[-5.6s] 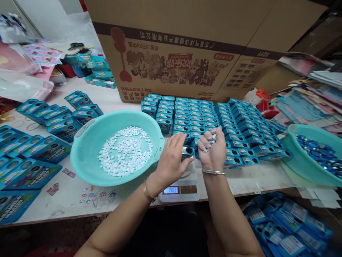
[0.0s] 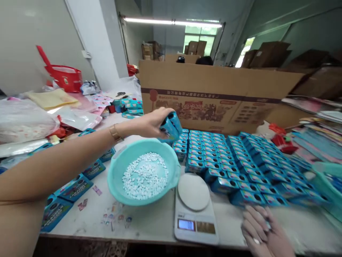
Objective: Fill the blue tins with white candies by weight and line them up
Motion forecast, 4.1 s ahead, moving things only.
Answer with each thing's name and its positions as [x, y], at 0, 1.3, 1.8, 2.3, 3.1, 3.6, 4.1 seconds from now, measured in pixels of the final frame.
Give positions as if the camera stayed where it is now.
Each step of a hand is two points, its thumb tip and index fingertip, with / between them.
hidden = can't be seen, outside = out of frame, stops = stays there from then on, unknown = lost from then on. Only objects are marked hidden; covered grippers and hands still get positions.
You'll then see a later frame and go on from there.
blue candy tin: [174, 125] [196, 181] stops
blue candy tin: [168, 130] [96, 220] [93, 212] [90, 206] stops
handful of white candies: [263, 230] [243, 198] [217, 170] [212, 166] hidden hidden hidden
left hand: [167, 138]/[174, 118] [91, 227]/[108, 206] unknown
right hand: [262, 212]/[268, 223] [243, 181]/[247, 189] [225, 155]/[219, 166] [218, 157]/[216, 169] [208, 153]/[208, 161] [144, 189]/[148, 180] [124, 190]/[127, 191]

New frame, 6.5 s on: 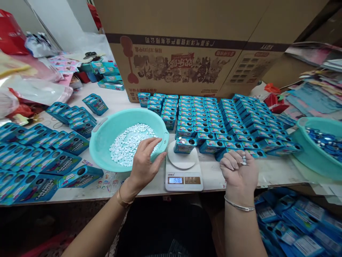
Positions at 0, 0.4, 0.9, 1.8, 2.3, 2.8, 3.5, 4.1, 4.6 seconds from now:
blue candy tin: [185, 145] [185, 145] [185, 145] [185, 145] [185, 145] [189, 144] [134, 132] [124, 138] [129, 134]
left hand: [164, 151]/[163, 140] [176, 151]/[174, 137] [182, 150]/[181, 135] [170, 130]/[171, 130] [152, 139]/[145, 121] [187, 149]/[189, 132] [130, 136]/[134, 128] [120, 140]/[126, 132] [127, 138]/[130, 129]
right hand: [243, 151]/[245, 157] [247, 155]/[248, 160] [243, 153]/[244, 158] [243, 155]/[245, 160] [246, 156]/[248, 161] [243, 158]/[244, 162] [236, 159]/[241, 161] unknown

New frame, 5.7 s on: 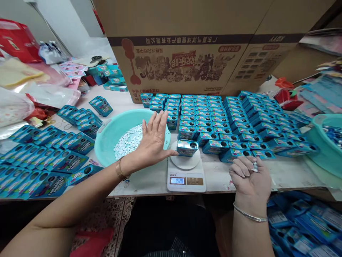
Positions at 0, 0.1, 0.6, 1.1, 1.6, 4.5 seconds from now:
blue candy tin: [83, 174] [83, 174] [83, 174] [83, 174] [83, 174] [72, 187]
handful of white candies: [254, 167] [254, 167] [246, 165] [218, 147] [209, 146] hidden
left hand: [180, 154]/[168, 112] [183, 153]/[173, 113] [189, 156]/[194, 127] [195, 154]/[195, 136] [209, 139]/[209, 139] [74, 189]/[81, 178]
right hand: [253, 159]/[255, 164] [253, 159]/[255, 163] [245, 157]/[247, 160] [221, 133]/[218, 141] [212, 130]/[207, 139] unknown

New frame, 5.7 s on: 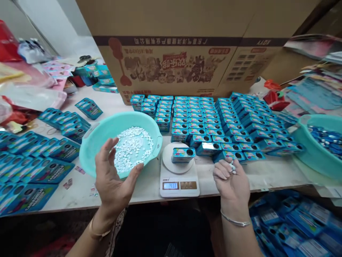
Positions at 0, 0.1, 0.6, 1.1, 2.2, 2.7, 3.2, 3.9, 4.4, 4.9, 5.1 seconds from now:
blue candy tin: [183, 154] [183, 154] [183, 154] [190, 151] [183, 152] [183, 156] stops
handful of white candies: [232, 168] [231, 165] [217, 146] [196, 145] hidden hidden hidden hidden hidden hidden hidden
handful of white candies: hidden hidden hidden hidden hidden hidden hidden [118, 154] [148, 141] [205, 145] [211, 147]
left hand: [141, 161]/[109, 138] [137, 162]/[111, 142] [182, 162]/[176, 138] [193, 158]/[192, 148] [190, 165]/[195, 154] [130, 175]/[121, 163] [117, 176]/[97, 163] [116, 182]/[80, 171] [114, 176]/[106, 167] [200, 150]/[207, 146] [206, 150]/[210, 149]
right hand: [232, 158]/[232, 163] [230, 154]/[230, 160] [220, 134]/[216, 141] [201, 133]/[199, 133] [263, 194]/[259, 205] [243, 166]/[240, 172] [129, 147]/[126, 149] [110, 154]/[113, 155] [145, 124]/[145, 131] [210, 131]/[210, 133] [216, 134]/[218, 136]

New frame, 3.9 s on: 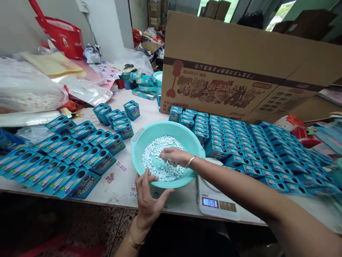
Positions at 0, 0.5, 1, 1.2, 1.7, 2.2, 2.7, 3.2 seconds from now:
blue candy tin: [224, 173] [224, 173] [224, 173] [224, 173] [224, 173] [224, 173] [238, 176] [254, 180]
handful of white candies: [167, 158] [209, 153] [265, 168] [268, 171] [272, 173] [268, 176] [262, 172] outside
left hand: [170, 186]/[148, 169] [186, 180]/[185, 171] [269, 173]/[274, 171] [267, 173]/[271, 173] [243, 169]/[247, 170] [261, 165]/[262, 159] [272, 172]/[270, 170] [266, 189]/[269, 182]
right hand: [160, 157]/[162, 159] [207, 137]/[209, 144] [267, 156]/[274, 158] [270, 159]/[279, 162] [276, 165]/[285, 168] [272, 166]/[280, 168] [266, 160]/[274, 162] outside

